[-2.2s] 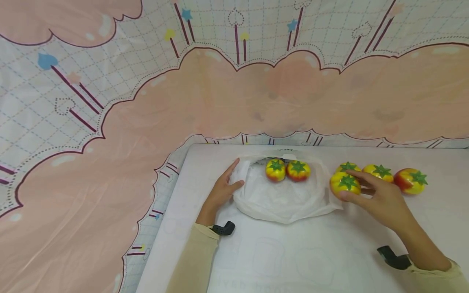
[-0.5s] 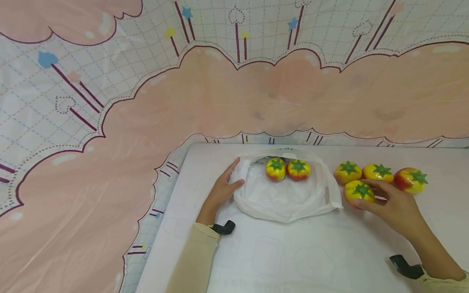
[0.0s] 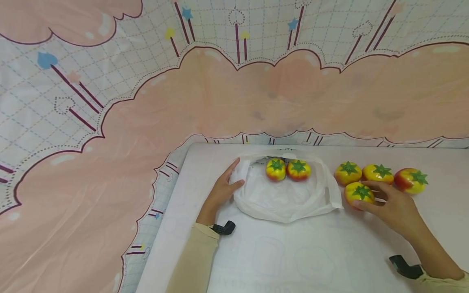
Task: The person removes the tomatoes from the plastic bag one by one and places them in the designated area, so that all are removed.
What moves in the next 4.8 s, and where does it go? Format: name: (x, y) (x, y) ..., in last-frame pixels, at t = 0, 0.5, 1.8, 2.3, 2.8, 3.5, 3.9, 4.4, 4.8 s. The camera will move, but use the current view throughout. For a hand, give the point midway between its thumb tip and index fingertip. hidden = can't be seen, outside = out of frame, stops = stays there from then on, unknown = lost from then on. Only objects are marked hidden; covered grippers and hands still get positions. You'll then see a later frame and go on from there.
right hand: (352, 192) (353, 193) (353, 194) (353, 194) (352, 194) (352, 194) (353, 192) (352, 187) (350, 183)

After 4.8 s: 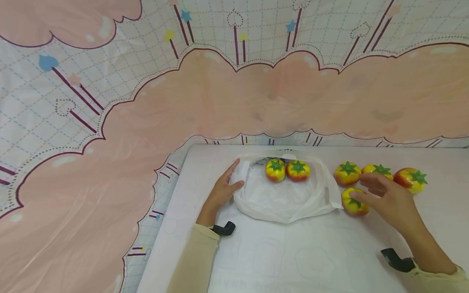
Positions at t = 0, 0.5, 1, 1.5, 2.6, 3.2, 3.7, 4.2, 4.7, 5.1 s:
right hand: (349, 183) (340, 181) (326, 178) (313, 176) (297, 172) (292, 170) (291, 167) stops

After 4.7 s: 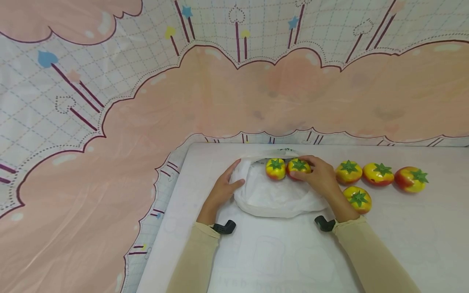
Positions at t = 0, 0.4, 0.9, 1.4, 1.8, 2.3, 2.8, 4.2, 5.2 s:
yellow-red tomato: (299, 169) (298, 170) (297, 170) (298, 170) (298, 170) (297, 169) (298, 169) (304, 169) (321, 171)
right hand: (290, 166) (290, 166) (288, 167) (289, 168) (290, 167) (289, 167) (289, 167) (296, 166) (312, 167)

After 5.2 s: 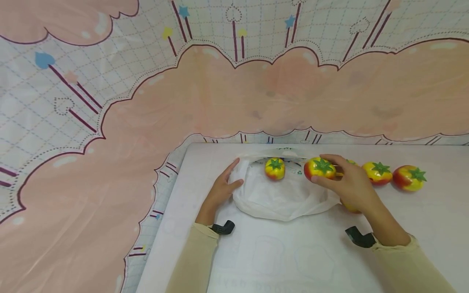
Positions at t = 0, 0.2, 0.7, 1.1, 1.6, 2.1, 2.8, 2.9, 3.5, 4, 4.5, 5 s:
yellow-red tomato: (320, 169) (324, 169) (334, 169) (341, 170) (350, 173) (363, 174) (377, 177) (379, 178) (385, 184) (389, 188) (389, 193) (388, 194)
right hand: (311, 166) (315, 166) (326, 166) (334, 167) (343, 169) (355, 171) (369, 175) (370, 175) (380, 179) (384, 183) (384, 188) (382, 191)

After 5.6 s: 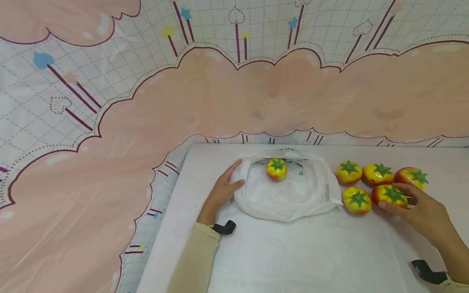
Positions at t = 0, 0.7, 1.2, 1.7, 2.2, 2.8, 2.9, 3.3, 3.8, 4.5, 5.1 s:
right hand: (383, 193) (382, 198) (383, 197) (384, 195) (383, 193) (384, 189) (383, 189) (380, 186) (369, 181) (346, 175) (323, 171)

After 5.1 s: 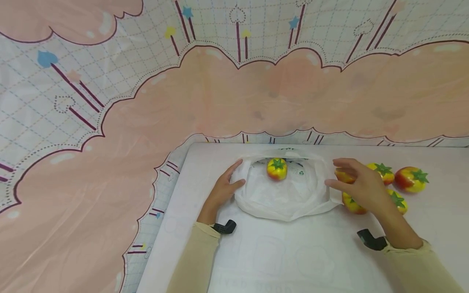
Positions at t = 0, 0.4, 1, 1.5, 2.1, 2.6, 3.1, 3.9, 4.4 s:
right hand: (324, 170) (311, 171) (289, 173) (279, 171) (272, 166) stops

